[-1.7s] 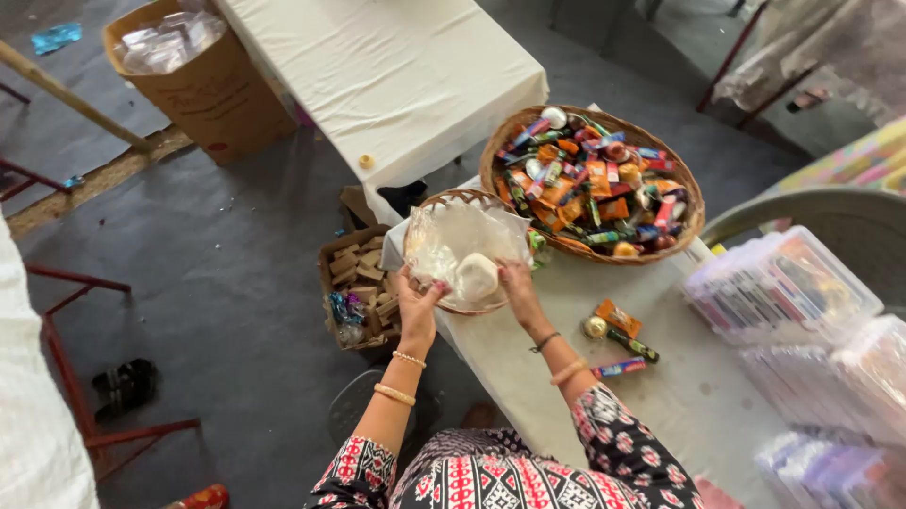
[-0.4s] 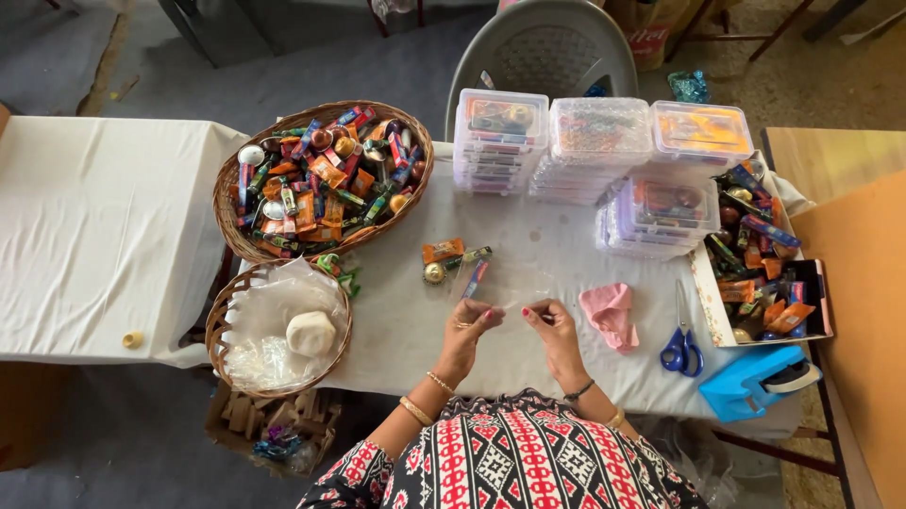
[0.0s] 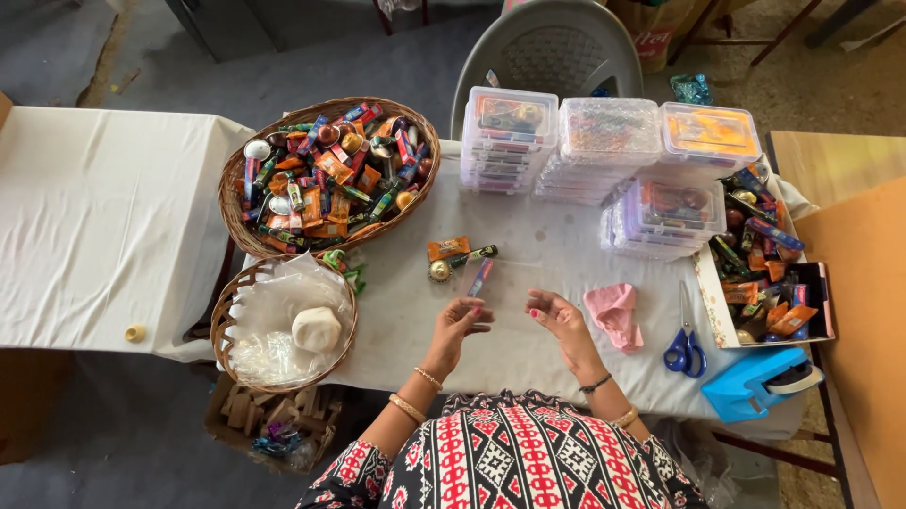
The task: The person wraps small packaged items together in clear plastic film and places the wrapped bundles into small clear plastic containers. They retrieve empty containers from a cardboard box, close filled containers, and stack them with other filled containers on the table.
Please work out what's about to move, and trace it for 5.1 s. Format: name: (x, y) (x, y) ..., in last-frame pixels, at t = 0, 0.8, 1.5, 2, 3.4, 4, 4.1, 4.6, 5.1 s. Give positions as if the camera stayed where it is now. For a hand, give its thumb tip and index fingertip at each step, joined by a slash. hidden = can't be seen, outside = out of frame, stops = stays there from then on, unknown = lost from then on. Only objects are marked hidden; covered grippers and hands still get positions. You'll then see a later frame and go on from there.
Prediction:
clear plastic film pouch: (510, 287) (508, 311) (482, 337) (446, 329) (466, 312) (464, 314) (462, 314) (459, 311) (455, 315)
blue and pink candy bar: (480, 277) (480, 277) (480, 277) (469, 293) (493, 322) (469, 327) (466, 320) (462, 322) (462, 330)
left hand: (477, 309)/(481, 305) (471, 314)/(495, 326) (469, 372)/(475, 317) (439, 365)/(427, 310) (445, 343)/(435, 312) (438, 337)/(436, 315) (436, 335)/(435, 314) (432, 336)/(432, 315) (434, 322)/(420, 304)
right hand: (534, 313)/(531, 294) (552, 307)/(501, 302) (504, 327)/(480, 349) (483, 293)/(467, 268) (509, 329)/(505, 311) (490, 332)/(485, 317) (479, 345)/(480, 317) (474, 349)/(471, 313) (478, 336)/(467, 321)

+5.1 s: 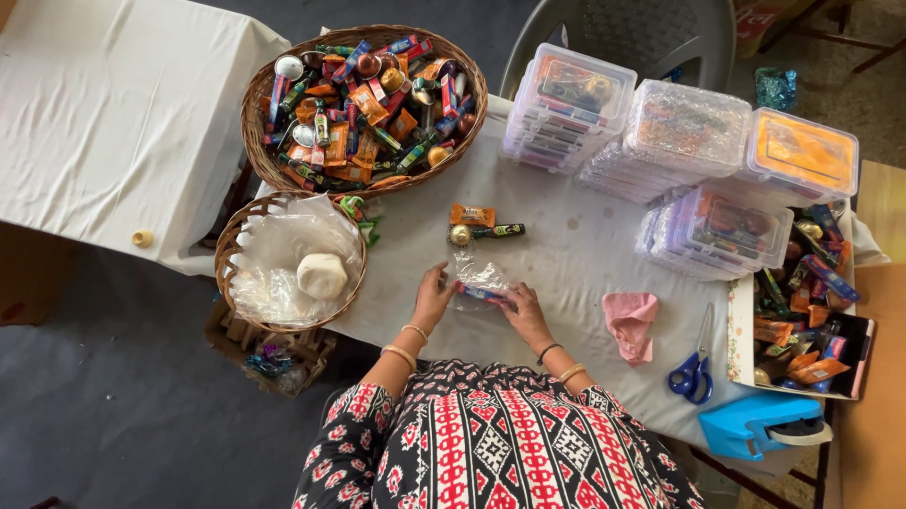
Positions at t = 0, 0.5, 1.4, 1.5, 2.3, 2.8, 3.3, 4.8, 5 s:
green and black candy bar: (498, 230) (498, 230) (498, 230) (498, 230) (498, 230) (492, 229) (566, 290) (497, 269) (491, 266)
left hand: (458, 283)/(447, 262) (470, 269)/(464, 254) (462, 277)/(467, 264) (466, 277)/(471, 263) (467, 291)/(458, 253) stops
right hand: (500, 306)/(493, 289) (502, 304)/(496, 289) (505, 304)/(503, 277) (505, 305)/(499, 283) (558, 267)/(551, 256) (505, 241)/(499, 221) (562, 288)/(576, 279) (511, 279)/(510, 260) (509, 275)/(506, 261)

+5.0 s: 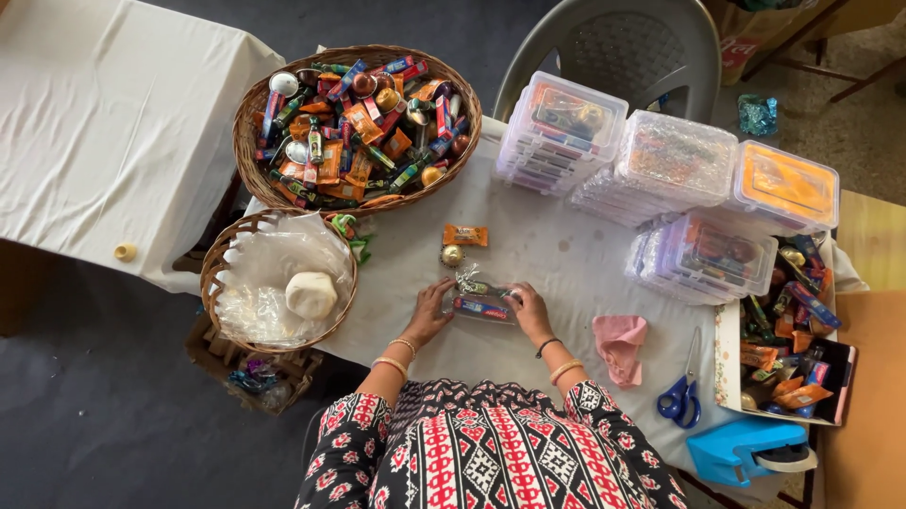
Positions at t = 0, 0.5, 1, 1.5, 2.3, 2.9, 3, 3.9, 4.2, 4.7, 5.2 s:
orange candy packet: (464, 235) (464, 235) (462, 234) (532, 254) (510, 284) (480, 273) stops
gold foil chocolate ball: (452, 254) (452, 254) (452, 254) (452, 254) (452, 254) (452, 254) (452, 254) (531, 246) (538, 298) (514, 286) (506, 280)
right hand: (504, 298)/(501, 285) (536, 278)/(532, 277) (477, 245)/(469, 222) (547, 261)/(551, 248) (524, 291)/(532, 278) (525, 274)/(522, 259) (524, 274)/(526, 264) (525, 253)/(537, 233) (531, 304)/(546, 285) (507, 294)/(526, 281) (506, 286)/(522, 278)

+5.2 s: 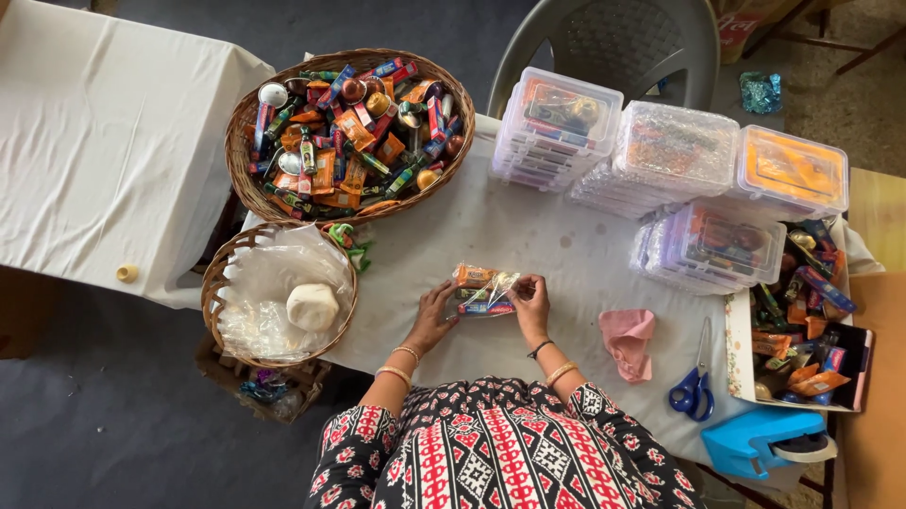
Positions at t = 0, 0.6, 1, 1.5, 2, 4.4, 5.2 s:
left hand: (458, 322)/(456, 283) (458, 321)/(457, 283) (457, 321)/(457, 283) (459, 322)/(458, 284) (461, 319)/(461, 281) (455, 351)/(429, 305) (448, 351)/(435, 310)
right hand: (506, 288)/(522, 279) (508, 292)/(522, 279) (522, 282)/(518, 279) (508, 287)/(517, 288) (522, 321)/(536, 308) outside outside

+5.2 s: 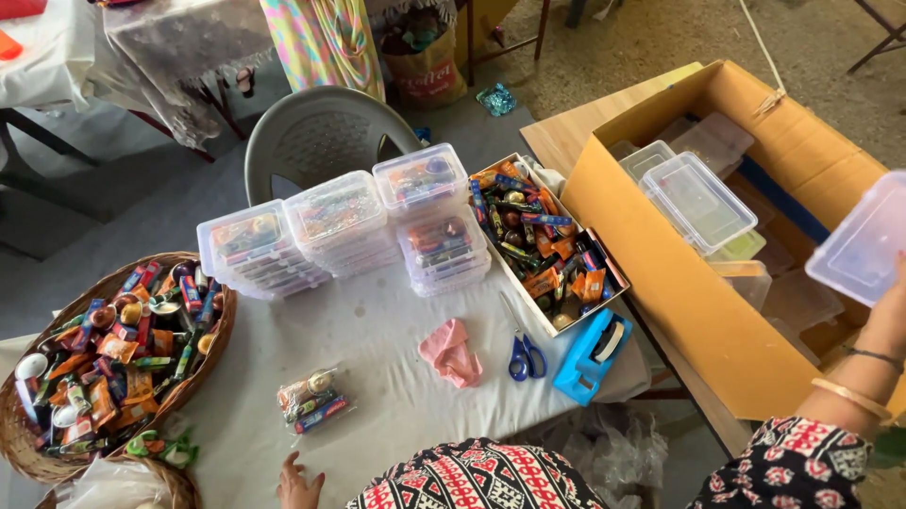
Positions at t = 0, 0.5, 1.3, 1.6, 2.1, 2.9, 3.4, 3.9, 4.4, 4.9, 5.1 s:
clear plastic hinged container: (866, 240) (517, 314) (363, 395) (378, 409) (361, 396) (345, 371) (370, 388) (348, 384) (374, 386) (383, 408) (383, 413)
pink cloth: (450, 352) (450, 352) (422, 356) (335, 367) (352, 382) (373, 370) (415, 358) (429, 370) (458, 360) stops
left hand: (328, 471)/(293, 443) (366, 426)/(359, 403) (357, 417)/(327, 382) (374, 411)/(352, 379) (365, 416)/(340, 381) (346, 404)/(298, 372) (338, 408)/(336, 388) (323, 406)/(307, 384) (346, 417)/(311, 382) (369, 466)/(331, 399) (368, 464)/(345, 403)
right hand: (888, 258)/(883, 254) (544, 330)/(539, 314) (427, 376)/(429, 372) (346, 392)/(338, 358) (358, 421)/(356, 382) (380, 385)/(381, 365) (437, 355)/(426, 347) (429, 363)/(430, 366) (420, 386)/(427, 370) (427, 403)/(433, 390) (426, 406)/(431, 391)

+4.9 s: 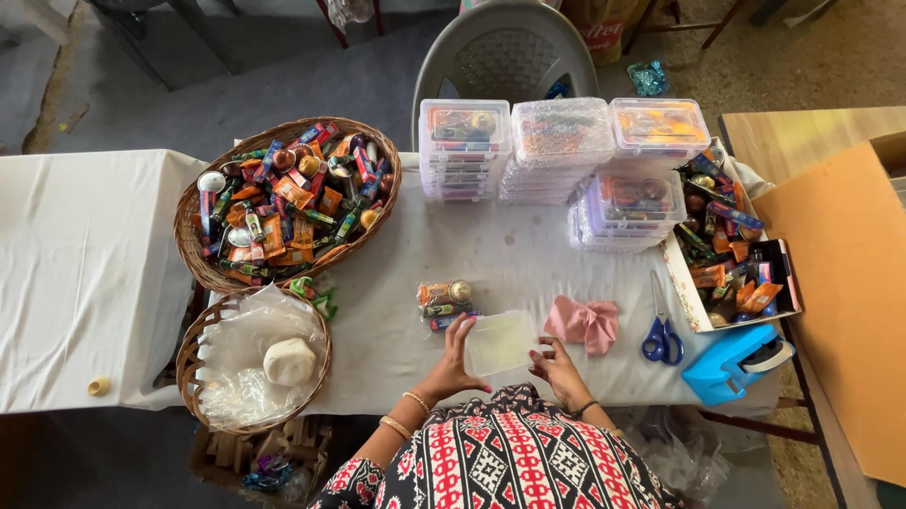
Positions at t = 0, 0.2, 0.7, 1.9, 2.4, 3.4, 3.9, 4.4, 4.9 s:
clear plastic hinged container: (501, 342) (500, 347) (496, 340) (493, 350) (506, 338) (516, 347) (510, 325) stops
pink cloth: (583, 324) (583, 324) (583, 324) (583, 324) (568, 325) (495, 308) (497, 362) (497, 364) (600, 310)
left hand: (492, 390)/(471, 317) (485, 388)/(481, 325) (488, 364)/(459, 298) (490, 361)/(465, 308) (492, 380)/(474, 315) (502, 403)/(510, 332) (504, 386)/(489, 317) (503, 395)/(498, 324) (503, 384)/(493, 317)
right hand: (533, 352)/(538, 342) (535, 354)/(538, 342) (532, 360)/(532, 334) (502, 351)/(496, 337) (579, 324)/(584, 304) (503, 315)/(495, 305) (514, 363)/(509, 350) (502, 365)/(491, 358) (608, 327)/(621, 308)

